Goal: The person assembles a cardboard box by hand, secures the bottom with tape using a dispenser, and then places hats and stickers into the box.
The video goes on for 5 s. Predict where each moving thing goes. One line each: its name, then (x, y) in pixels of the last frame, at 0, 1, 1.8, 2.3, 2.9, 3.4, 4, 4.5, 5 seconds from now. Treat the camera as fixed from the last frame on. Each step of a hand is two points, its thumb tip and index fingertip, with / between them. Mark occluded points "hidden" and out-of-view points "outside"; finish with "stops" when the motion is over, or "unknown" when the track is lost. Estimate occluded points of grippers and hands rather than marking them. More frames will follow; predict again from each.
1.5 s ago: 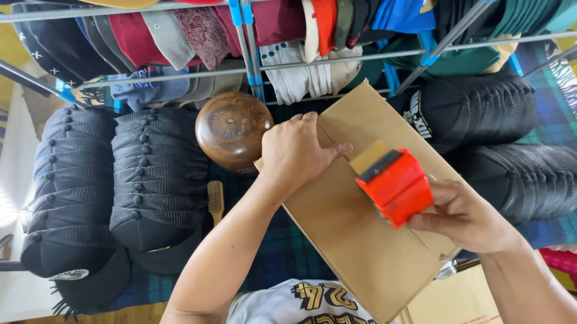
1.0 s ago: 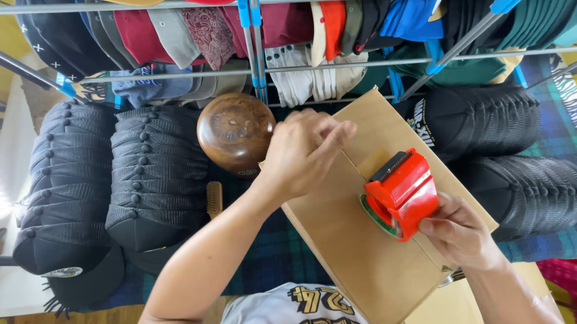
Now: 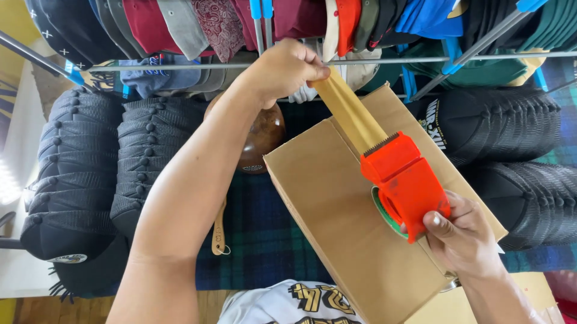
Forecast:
cardboard box: (379, 207) (375, 208) (386, 219) (378, 215) (383, 210) (389, 210) (390, 205) (379, 200) (366, 189)
red tape dispenser: (404, 186) (401, 183) (411, 212) (403, 210) (422, 235) outside outside outside outside
left hand: (328, 72)/(325, 82) (325, 159)/(339, 100) (359, 222)/(370, 135) (355, 220)/(375, 151) (354, 239)/(377, 151) (357, 240)/(379, 152) (359, 236)/(378, 150) outside/(441, 245) (416, 314)/(466, 271)
right hand: (431, 216)/(409, 215) (437, 209)/(408, 184) (435, 218)/(432, 243) (414, 207)/(430, 242) (441, 237)/(439, 273) outside outside outside outside

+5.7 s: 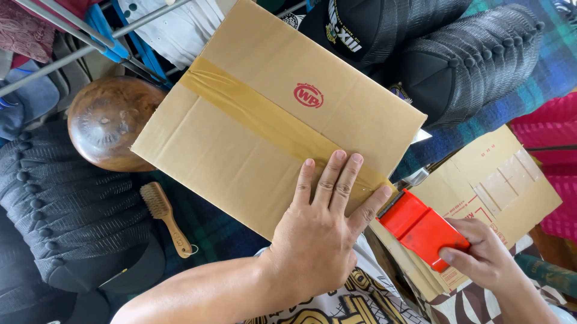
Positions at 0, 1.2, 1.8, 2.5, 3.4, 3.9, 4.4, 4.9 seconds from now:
cardboard box: (279, 133) (280, 136) (280, 132) (275, 131) (289, 135) (293, 149) (243, 188) (241, 191)
red tape dispenser: (422, 229) (423, 218) (404, 194) (454, 144) outside outside (288, 57) (259, 77)
left hand: (359, 244)/(390, 186) (365, 234)/(389, 189) (346, 205)/(366, 172) (351, 206)/(391, 182) (378, 270)/(383, 186) (188, 157)/(138, 124) (128, 250)/(109, 220) (133, 264)/(106, 233)
right hand: (439, 250)/(433, 252) (427, 238)/(459, 244) (397, 204)/(425, 216) (427, 150)/(438, 168) (464, 63)/(463, 54) (392, 27)/(413, 14) (308, 87)/(309, 73) (345, 81)/(315, 94)

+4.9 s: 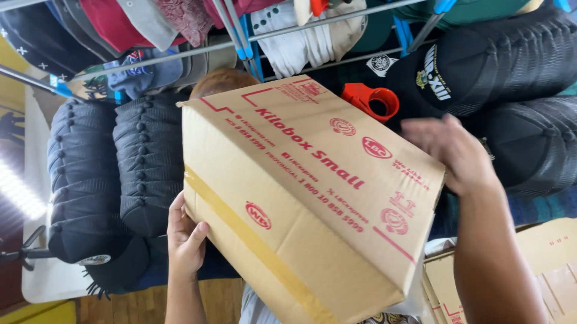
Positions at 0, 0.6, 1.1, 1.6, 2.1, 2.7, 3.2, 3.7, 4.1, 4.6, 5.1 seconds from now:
cardboard box: (307, 193) (375, 177) (348, 199) (348, 200) (339, 197) (333, 198) stops
left hand: (203, 225)/(187, 192) (247, 210)/(245, 190) (226, 217)/(243, 189) (238, 236)/(251, 208) (217, 224)/(219, 208) (253, 289)/(259, 247) (237, 270)/(215, 222) (217, 213)/(238, 201) (212, 221)/(225, 194) (268, 295)/(267, 277) (318, 295)/(309, 293)
right hand: (441, 120)/(403, 127) (541, 183)/(561, 129) (484, 254)/(456, 234) (467, 213)/(462, 173) (470, 201)/(473, 175) (474, 252)/(432, 209) (452, 295)/(404, 260) (446, 259)/(404, 255) (445, 275)/(401, 255) (397, 229)/(406, 189) (399, 215)/(402, 187)

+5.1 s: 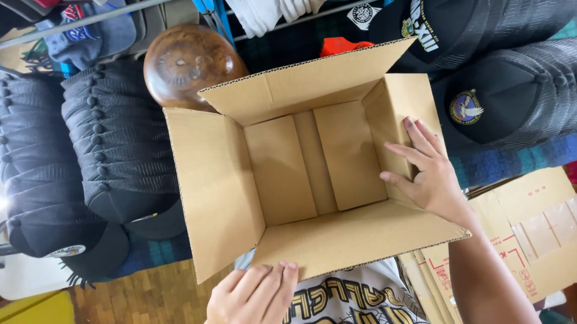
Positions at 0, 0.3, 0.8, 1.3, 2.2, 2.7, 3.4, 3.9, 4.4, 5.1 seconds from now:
cardboard box: (314, 162) (316, 165) (307, 169) (309, 173) (306, 172) (305, 157) stops
black mesh cap with eagle badge: (491, 103) (491, 103) (491, 103) (491, 103) (491, 103) (491, 103) (491, 103) (504, 98) (427, 125) (307, 167)
left hand: (300, 265)/(290, 263) (265, 276)/(246, 245) (235, 245)/(263, 234) (279, 256)/(279, 251) (300, 296)/(280, 225) (290, 229)/(275, 237) (314, 230)/(298, 206) (327, 231)/(311, 206) (334, 212)/(318, 199) (283, 200)/(282, 175)
right hand: (384, 176)/(386, 146) (444, 234)/(410, 194) (406, 207)/(399, 189) (393, 203)/(385, 209) (400, 203)/(379, 200) (377, 222)/(377, 209) (497, 97)/(553, 76) (490, 92)/(545, 76) unknown

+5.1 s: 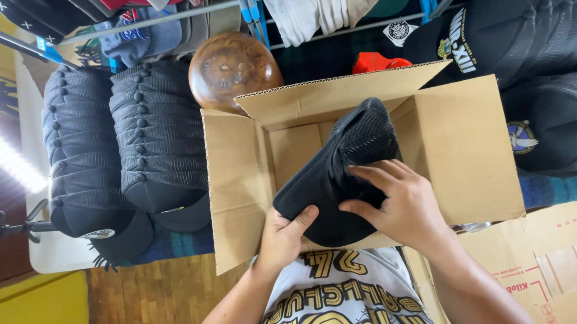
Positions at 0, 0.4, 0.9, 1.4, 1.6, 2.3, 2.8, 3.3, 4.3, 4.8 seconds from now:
black mesh cap with eagle badge: (338, 176) (329, 193) (344, 201) (339, 200) (339, 203) (340, 197) (341, 201) (339, 203) (283, 201) (296, 175)
bunch of black-and-white stickers: (398, 32) (398, 32) (398, 32) (398, 32) (393, 30) (391, 46) (392, 48) (391, 11) (479, 109) (440, 108)
left hand: (314, 205)/(314, 181) (309, 208)/(314, 189) (322, 219)/(326, 207) (315, 213)/(319, 210) (314, 213)/(317, 208) (314, 211)/(319, 207) (318, 215)/(325, 220) (316, 220)/(320, 217) (271, 223)/(265, 217) (275, 202)/(277, 196)
right hand: (342, 205)/(351, 169) (341, 202)/(349, 195) (473, 38)/(461, 40) (395, 29)/(415, 32) (386, 38)/(411, 38) (399, 59)/(394, 36) (403, 56)/(394, 47) (393, 19)/(386, 1) (470, 109)/(484, 99) (439, 120)/(440, 105)

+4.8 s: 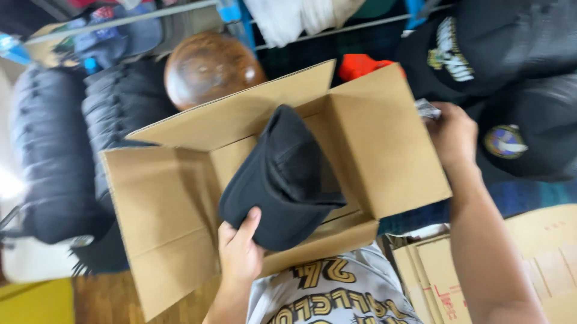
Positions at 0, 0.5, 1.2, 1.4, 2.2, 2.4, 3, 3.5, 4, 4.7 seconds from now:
black mesh cap with eagle badge: (281, 180) (298, 189) (309, 185) (306, 180) (319, 181) (319, 180) (310, 176) (292, 173) (301, 181) (297, 178)
single black-and-white sticker: hidden (406, 159) (367, 154) (329, 197) (297, 176) (294, 175) (285, 176) hidden hidden hidden
left hand: (256, 210)/(259, 202) (269, 215)/(269, 197) (266, 209)/(263, 191) (268, 207)/(267, 191) (270, 216)/(269, 194) (269, 215)/(268, 192) (261, 214)/(262, 195) (280, 223)/(281, 196) (267, 249)/(284, 214) (276, 241)/(280, 206)
right hand: (427, 123)/(428, 108) (410, 172)/(399, 161) (364, 162)/(372, 155) (326, 188)/(329, 187) (294, 194)/(294, 162) (292, 188)/(296, 156) (333, 198)/(323, 195) (299, 275)/(281, 182) (379, 206)/(292, 173) (341, 178)/(308, 159)

